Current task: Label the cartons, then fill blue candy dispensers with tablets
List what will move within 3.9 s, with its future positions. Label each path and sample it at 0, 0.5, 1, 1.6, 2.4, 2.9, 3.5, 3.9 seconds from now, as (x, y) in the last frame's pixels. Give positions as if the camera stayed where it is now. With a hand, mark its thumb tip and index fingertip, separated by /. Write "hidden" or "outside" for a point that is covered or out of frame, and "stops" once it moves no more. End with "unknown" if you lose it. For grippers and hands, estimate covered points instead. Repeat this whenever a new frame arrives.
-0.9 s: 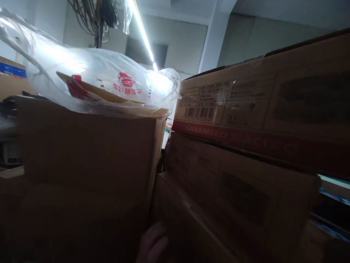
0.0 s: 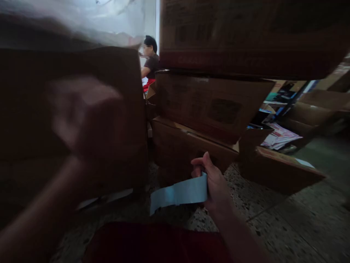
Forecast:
label roll with light blue backing strip: (197, 188) (186, 187) (177, 190) (164, 193) (162, 192) (162, 192) (165, 200) (172, 188)
small white number label: hidden hidden hidden hidden (160, 190) (159, 189) (162, 178) (165, 167)
right hand: (205, 150)/(191, 162) (186, 163)/(178, 174) (172, 176)/(172, 181) (167, 185)/(166, 186) (165, 183)/(164, 184) (165, 181)/(166, 181) (160, 181)/(161, 183) (169, 166)/(170, 169)

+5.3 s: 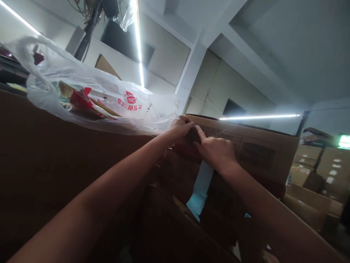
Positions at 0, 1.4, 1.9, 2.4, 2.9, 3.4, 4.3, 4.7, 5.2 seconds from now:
label roll with light blue backing strip: (205, 174) (181, 241) (171, 256) (164, 262) (165, 249) outside (175, 198) (174, 199) (172, 201)
small white number label: hidden hidden hidden hidden (163, 236) (167, 229) (173, 164) stops
left hand: (193, 123)/(191, 127) (172, 241)/(167, 251) (156, 233)/(157, 229) (162, 247)/(162, 249) (155, 233)/(156, 242) (160, 242)/(165, 228) (170, 162)/(170, 165) (172, 160)/(171, 163) (173, 160)/(173, 163)
right hand: (196, 143)/(197, 126) (178, 207)/(175, 219) (169, 241)/(169, 247) (167, 237)/(165, 255) (170, 235)/(167, 245) (176, 231)/(165, 236) (180, 179)/(179, 171) (181, 179)/(178, 169) (180, 178)/(177, 163)

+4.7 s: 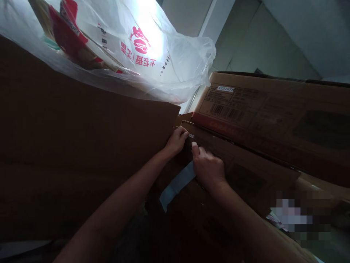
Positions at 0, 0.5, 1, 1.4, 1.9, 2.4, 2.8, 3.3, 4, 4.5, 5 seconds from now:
label roll with light blue backing strip: (189, 172) (187, 174) (187, 175) (187, 176) (188, 179) (183, 225) (159, 242) (159, 257) (160, 260) (159, 253) outside
small white number label: hidden hidden hidden hidden hidden hidden hidden hidden (157, 253) (153, 239) (150, 227)
left hand: (187, 133)/(187, 136) (188, 133)/(189, 136) (190, 134)/(188, 137) (190, 133)/(182, 132) (183, 130)/(182, 130) (174, 234)/(170, 237) (144, 222)/(148, 221) (141, 223)/(144, 226) (156, 242)/(157, 244) (154, 240)/(156, 245) (149, 242)/(154, 237)
right hand: (199, 153)/(194, 143) (197, 152)/(193, 137) (197, 151)/(194, 137) (197, 151)/(194, 136) (193, 156)/(194, 142) (185, 193)/(184, 206) (160, 225)/(159, 235) (159, 237)/(158, 242) (160, 238)/(160, 248) (162, 237)/(158, 245) (159, 238)/(152, 235)

